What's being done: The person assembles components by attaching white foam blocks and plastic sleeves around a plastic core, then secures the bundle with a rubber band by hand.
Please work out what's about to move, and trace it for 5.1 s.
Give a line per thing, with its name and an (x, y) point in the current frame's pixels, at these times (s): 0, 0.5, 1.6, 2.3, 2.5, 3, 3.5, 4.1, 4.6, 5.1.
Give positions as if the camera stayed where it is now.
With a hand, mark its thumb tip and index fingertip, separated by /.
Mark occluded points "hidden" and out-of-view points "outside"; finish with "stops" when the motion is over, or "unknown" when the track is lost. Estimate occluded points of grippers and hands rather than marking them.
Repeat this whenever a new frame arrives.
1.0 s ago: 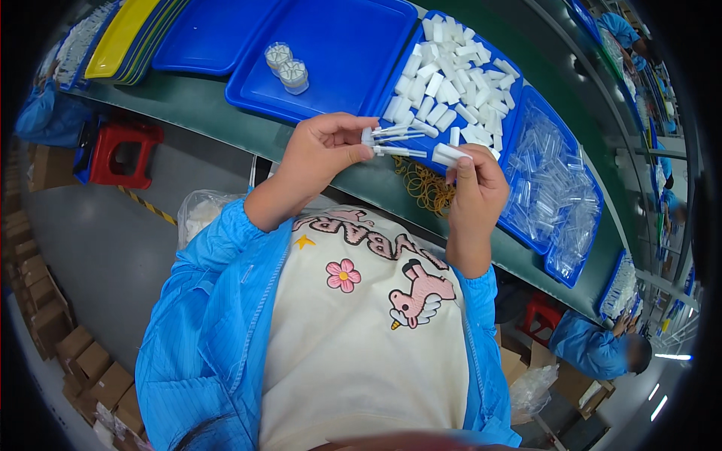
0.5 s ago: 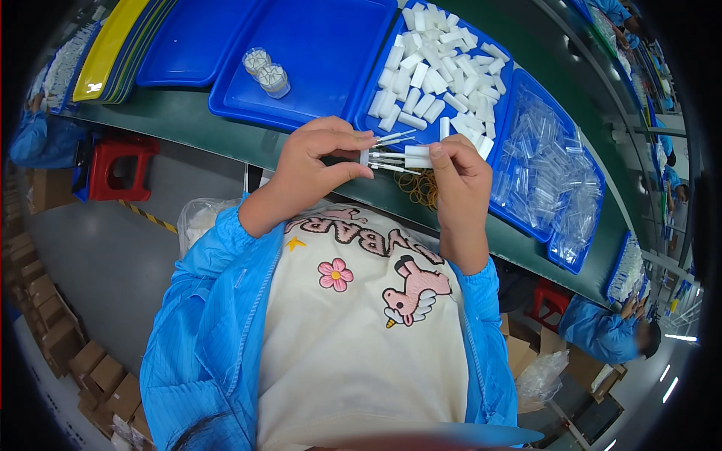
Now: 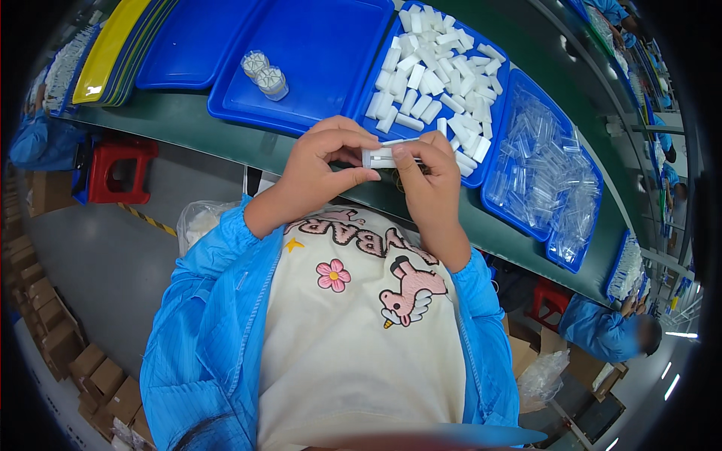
plastic core with white prongs: (373, 156) (348, 134) (363, 155) (348, 135) (349, 139) (353, 142) (350, 149) (350, 143) (356, 149) (355, 158)
white foam block: (386, 159) (357, 138) hidden hidden hidden hidden hidden hidden hidden hidden
white foam block: hidden (407, 124) (378, 159) hidden hidden hidden hidden hidden hidden hidden
white foam block: hidden hidden hidden hidden hidden hidden hidden (427, 125) (406, 149) (365, 161)
left hand: (369, 176)/(378, 148) (338, 150)/(343, 123) (351, 168)/(364, 144) (332, 155)/(336, 135) (334, 156)/(341, 128) (338, 159)/(341, 144) (335, 162)/(342, 137) (333, 158)/(341, 126) (340, 161)/(347, 133) (351, 173)/(356, 148)
right hand: (395, 152)/(396, 148) (418, 134)/(416, 122) (387, 171)/(384, 155) (439, 120)/(443, 103) (440, 121)/(439, 110) (442, 120)/(443, 112) (448, 117)/(452, 114) (441, 133)/(442, 122) (419, 160)/(422, 141) (375, 169)/(375, 156)

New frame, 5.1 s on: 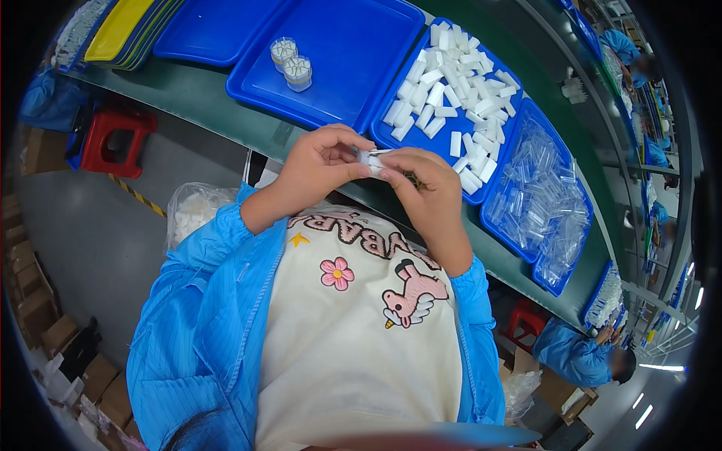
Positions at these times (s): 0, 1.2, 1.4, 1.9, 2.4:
plastic core with white prongs: (369, 160) (373, 151) (377, 155) (368, 156) (350, 137)
white foam block: hidden (427, 157) (415, 161) (383, 161) hidden
left hand: (361, 174)/(370, 150) (354, 165)/(367, 134) (358, 169)/(373, 141) (357, 173)/(371, 147) (333, 153)/(340, 129)
right hand: (387, 174)/(389, 161) (432, 171)/(438, 160) (420, 175)/(427, 159) (381, 171)/(386, 159) (431, 137)/(429, 124)

